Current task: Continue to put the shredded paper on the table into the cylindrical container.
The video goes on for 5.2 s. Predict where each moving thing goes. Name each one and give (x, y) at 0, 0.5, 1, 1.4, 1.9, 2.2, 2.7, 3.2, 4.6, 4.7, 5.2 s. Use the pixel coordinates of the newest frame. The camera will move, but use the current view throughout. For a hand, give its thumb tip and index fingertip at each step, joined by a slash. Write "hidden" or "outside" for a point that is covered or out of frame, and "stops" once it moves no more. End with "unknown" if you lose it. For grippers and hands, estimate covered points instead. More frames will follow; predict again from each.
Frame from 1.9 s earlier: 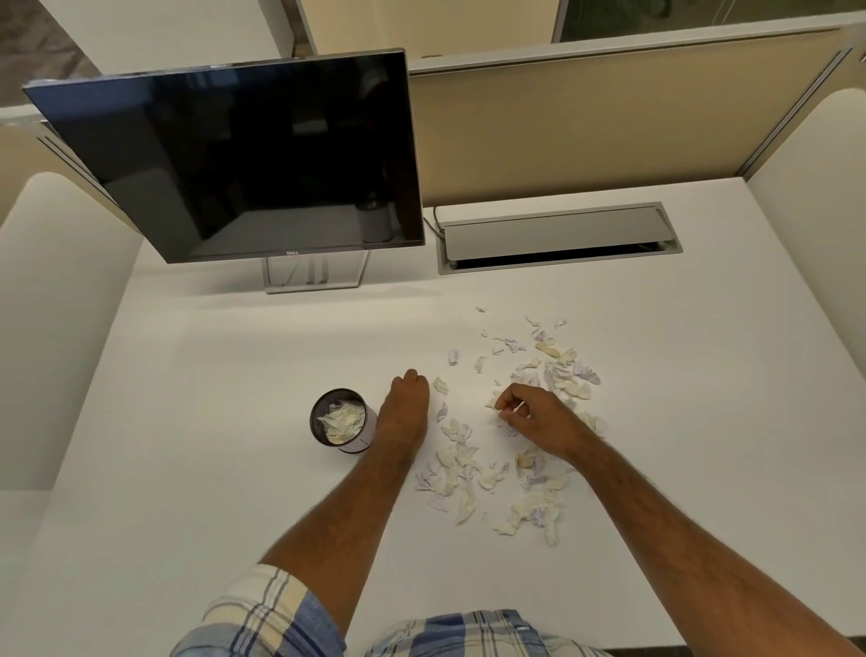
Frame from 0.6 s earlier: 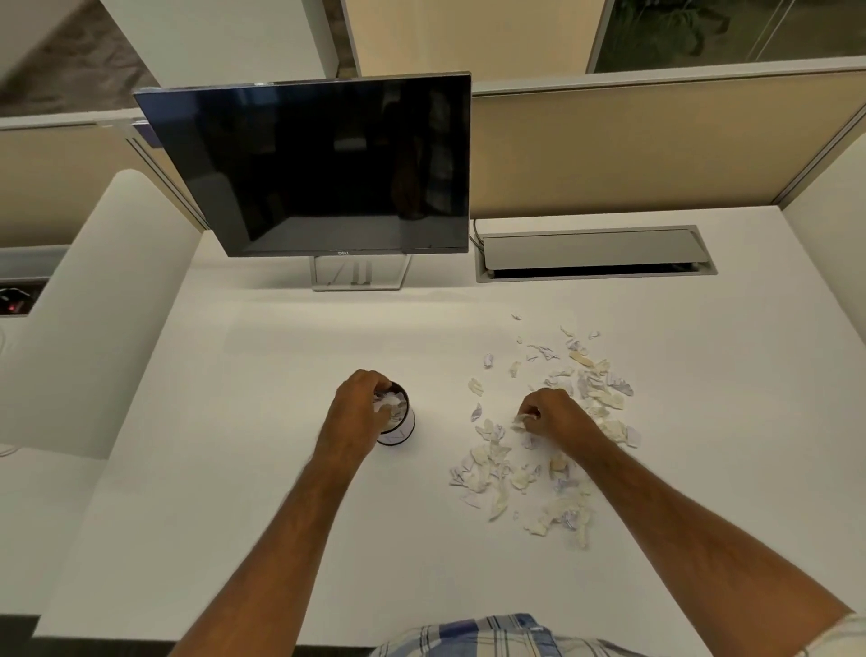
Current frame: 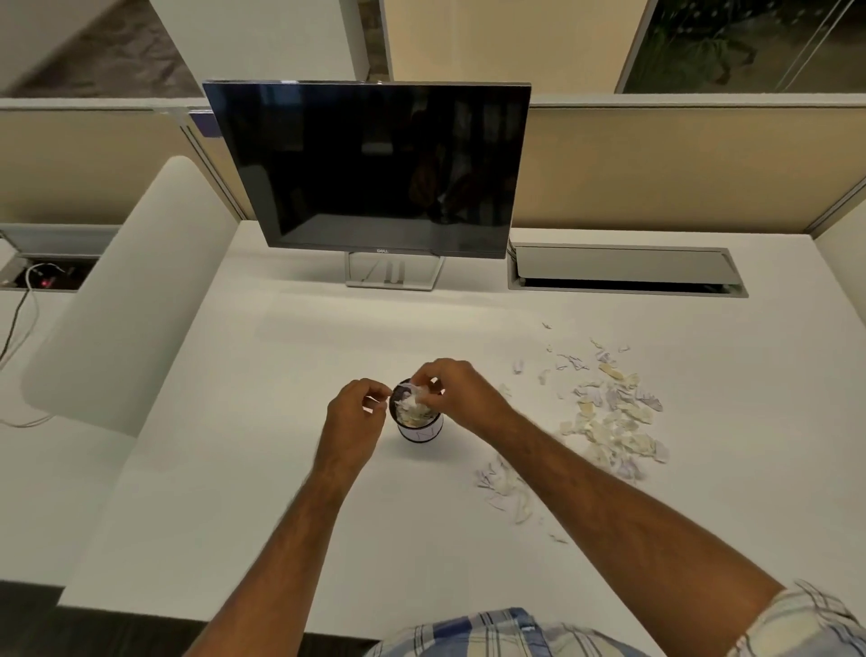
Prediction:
handful of shredded paper: (498, 478) (498, 478) (498, 478) (498, 478) (498, 478) (498, 478) (520, 477) (498, 458) hidden hidden hidden
handful of shredded paper: (586, 475) (586, 475) (586, 475) (586, 475) (586, 475) (586, 475) (573, 480) (583, 473) (409, 405) (408, 405) (405, 411)
left hand: (376, 406)/(387, 397) (418, 426)/(409, 410) (450, 430)/(419, 404) (460, 436)/(423, 408) (459, 412)/(429, 404) (527, 492)/(520, 436) (521, 485)/(521, 482) (506, 461)/(510, 459) (370, 401)/(383, 397) (374, 403)/(383, 397) (376, 409)/(383, 403)
right hand: (422, 398)/(415, 389) (451, 384)/(448, 381) (514, 413)/(510, 409) (569, 435)/(566, 431) (611, 474)/(607, 465) (584, 491)/(583, 460) (589, 490)/(578, 491) (592, 480)/(582, 474) (415, 406)/(413, 402) (418, 404)/(414, 401) (414, 413)/(416, 417)

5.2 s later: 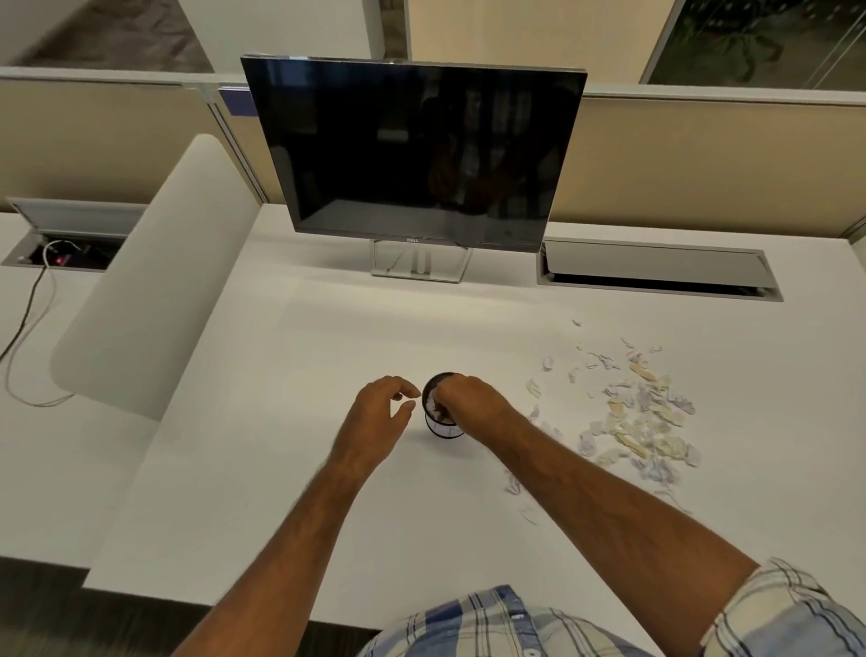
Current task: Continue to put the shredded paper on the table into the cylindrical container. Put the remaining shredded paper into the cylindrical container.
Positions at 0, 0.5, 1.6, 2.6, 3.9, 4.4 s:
handful of shredded paper: hidden hidden (521, 488) (572, 494) (456, 401) hidden
handful of shredded paper: hidden hidden (612, 524) (610, 536) (550, 453) (457, 400)
left hand: (410, 403)/(417, 397) (420, 401)/(425, 399) (531, 524)/(527, 462) (570, 494)/(557, 488) (459, 414)/(455, 391) (431, 413)/(426, 395)
right hand: (446, 408)/(447, 411) (459, 400)/(448, 395) (625, 550)/(629, 498) (615, 525)/(608, 521) (553, 445)/(550, 443) (465, 385)/(458, 381)

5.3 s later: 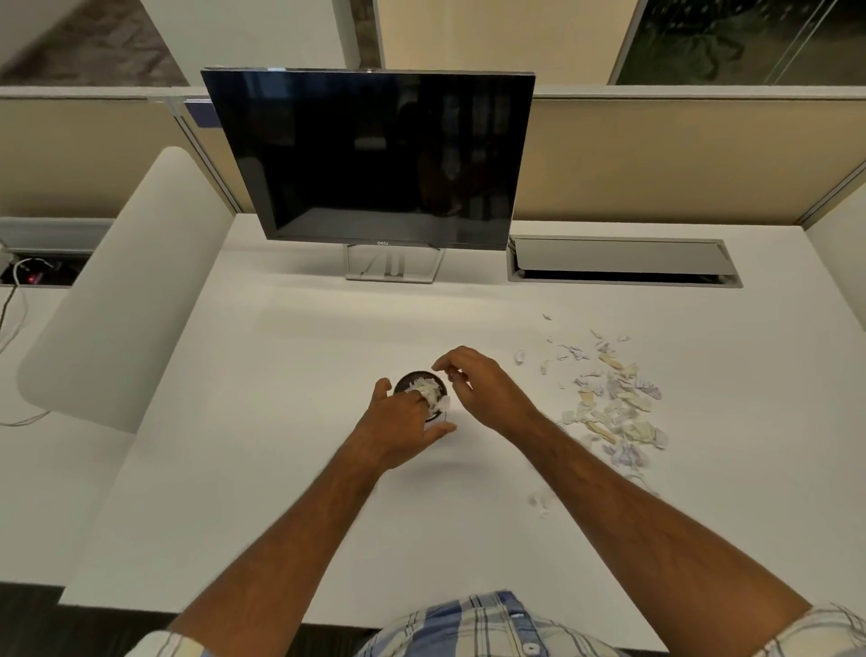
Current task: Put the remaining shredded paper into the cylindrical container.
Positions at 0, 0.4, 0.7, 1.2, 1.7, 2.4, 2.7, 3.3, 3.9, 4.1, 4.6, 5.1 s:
handful of shredded paper: hidden hidden (521, 421) (521, 421) (521, 421) (527, 415) (530, 412) (528, 414) (429, 391) (433, 399) hidden hidden
handful of shredded paper: hidden hidden hidden hidden (636, 439) (633, 436) (620, 430) (623, 428) (558, 418) (517, 409) (424, 391) (428, 394)
left hand: (452, 419)/(432, 400) (443, 403)/(419, 414) (462, 419)/(442, 404) (477, 402)/(431, 420) (509, 408)/(505, 397) (530, 425)/(519, 389) (527, 419)/(527, 409) (528, 415)/(530, 419) (429, 395)/(428, 381) (410, 395)/(417, 381) (408, 401)/(409, 380) (412, 402)/(409, 388)
right hand: (457, 372)/(439, 368) (530, 387)/(510, 381) (563, 403)/(546, 397) (612, 427)/(599, 420) (666, 436)/(658, 426) (619, 454)/(619, 424) (619, 449)/(614, 437) (621, 436)/(619, 425) (562, 421)/(557, 412) (520, 410)/(514, 403) (429, 393)/(419, 377) (443, 382)/(433, 365)

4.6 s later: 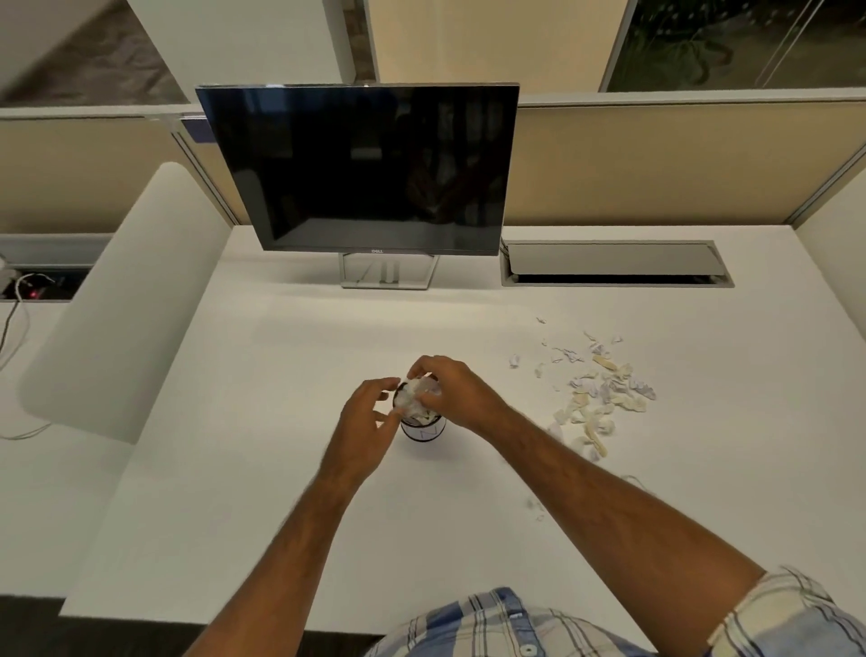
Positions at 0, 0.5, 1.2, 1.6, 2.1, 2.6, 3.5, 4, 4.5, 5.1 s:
small paper scrap: hidden hidden (454, 446) (454, 446) (454, 446) (454, 446) (469, 400) (436, 390) hidden hidden
left hand: (402, 406)/(403, 384) (407, 406)/(403, 393) (449, 445)/(431, 400) (451, 452)/(437, 404) (433, 454)/(438, 400) (432, 456)/(427, 404) (415, 421)/(411, 398) (409, 414)/(403, 398) (489, 414)/(485, 398) (550, 513)/(537, 437)
right hand: (422, 397)/(413, 382) (436, 386)/(426, 369) (463, 411)/(440, 396) (442, 415)/(431, 409) (429, 426)/(434, 397) (466, 400)/(444, 379) (465, 402)/(470, 400) (435, 393)/(434, 382) (563, 421)/(561, 416) (634, 492)/(638, 467)

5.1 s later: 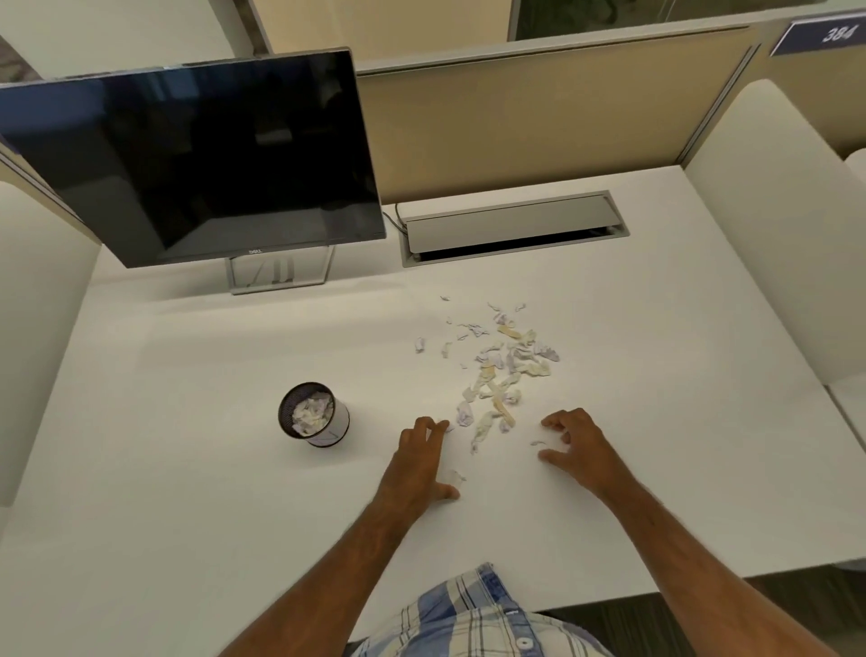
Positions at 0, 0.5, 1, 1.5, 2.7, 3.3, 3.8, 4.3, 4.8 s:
handful of shredded paper: (484, 421) (479, 426) (478, 434) (491, 419) (301, 403) (306, 408) stops
handful of shredded paper: hidden hidden hidden hidden (488, 382) (488, 382) (488, 382) (484, 379) (471, 370)
left hand: (462, 494)/(445, 420) (469, 461)/(453, 401) (482, 444)/(471, 437) (439, 447)/(445, 446) (258, 419)/(264, 401) (327, 403)/(330, 394) (416, 389)/(401, 363) (443, 368)/(433, 334) (460, 373)/(464, 363)
right hand: (543, 457)/(544, 432) (496, 440)/(489, 404) (485, 437)/(482, 436) (488, 422)/(490, 417) (310, 406)/(299, 393) (437, 387)/(427, 382) (518, 393)/(518, 380) (487, 401)/(493, 368) (478, 400)/(470, 383)

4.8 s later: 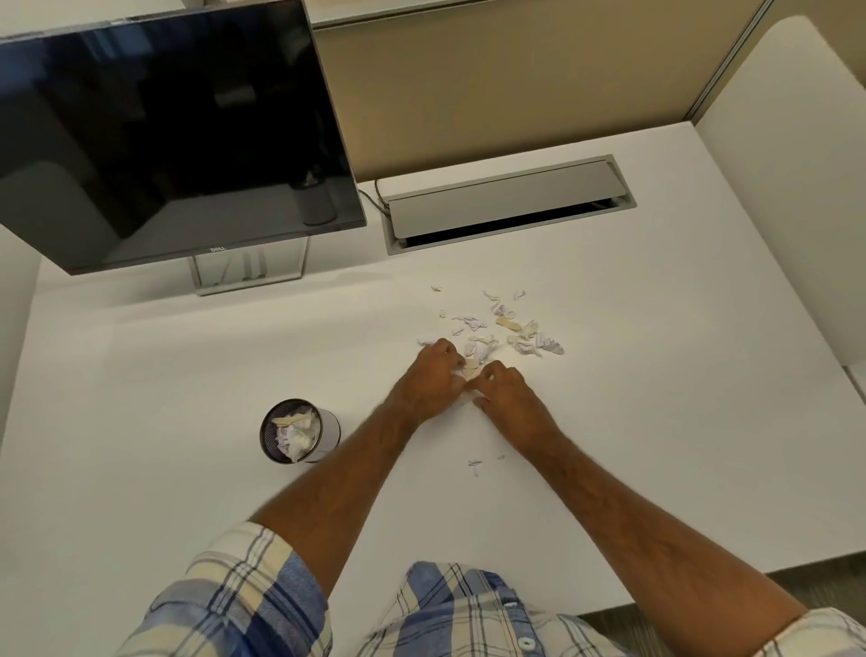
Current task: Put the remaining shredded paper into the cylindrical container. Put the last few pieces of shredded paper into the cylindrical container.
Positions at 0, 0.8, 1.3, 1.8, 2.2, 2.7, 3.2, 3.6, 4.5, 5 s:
handful of shredded paper: (470, 374) (456, 439) (375, 445) (275, 444) (285, 443) (293, 434) stops
left hand: (458, 375)/(462, 362) (440, 440)/(451, 439) (368, 449)/(370, 443) (267, 441)/(266, 435) (278, 437)/(281, 443) (285, 440)/(280, 450) (287, 447)/(293, 409) (299, 458)/(299, 427) (341, 456)/(330, 433) (452, 473)/(432, 427)
right hand: (478, 402)/(469, 384) (476, 444)/(465, 439) (396, 441)/(387, 434) (291, 430)/(280, 428) (305, 422)/(290, 425) (308, 434)/(305, 435) (286, 461)/(285, 432) (311, 468)/(299, 439) (490, 411)/(455, 377) (507, 441)/(463, 408)

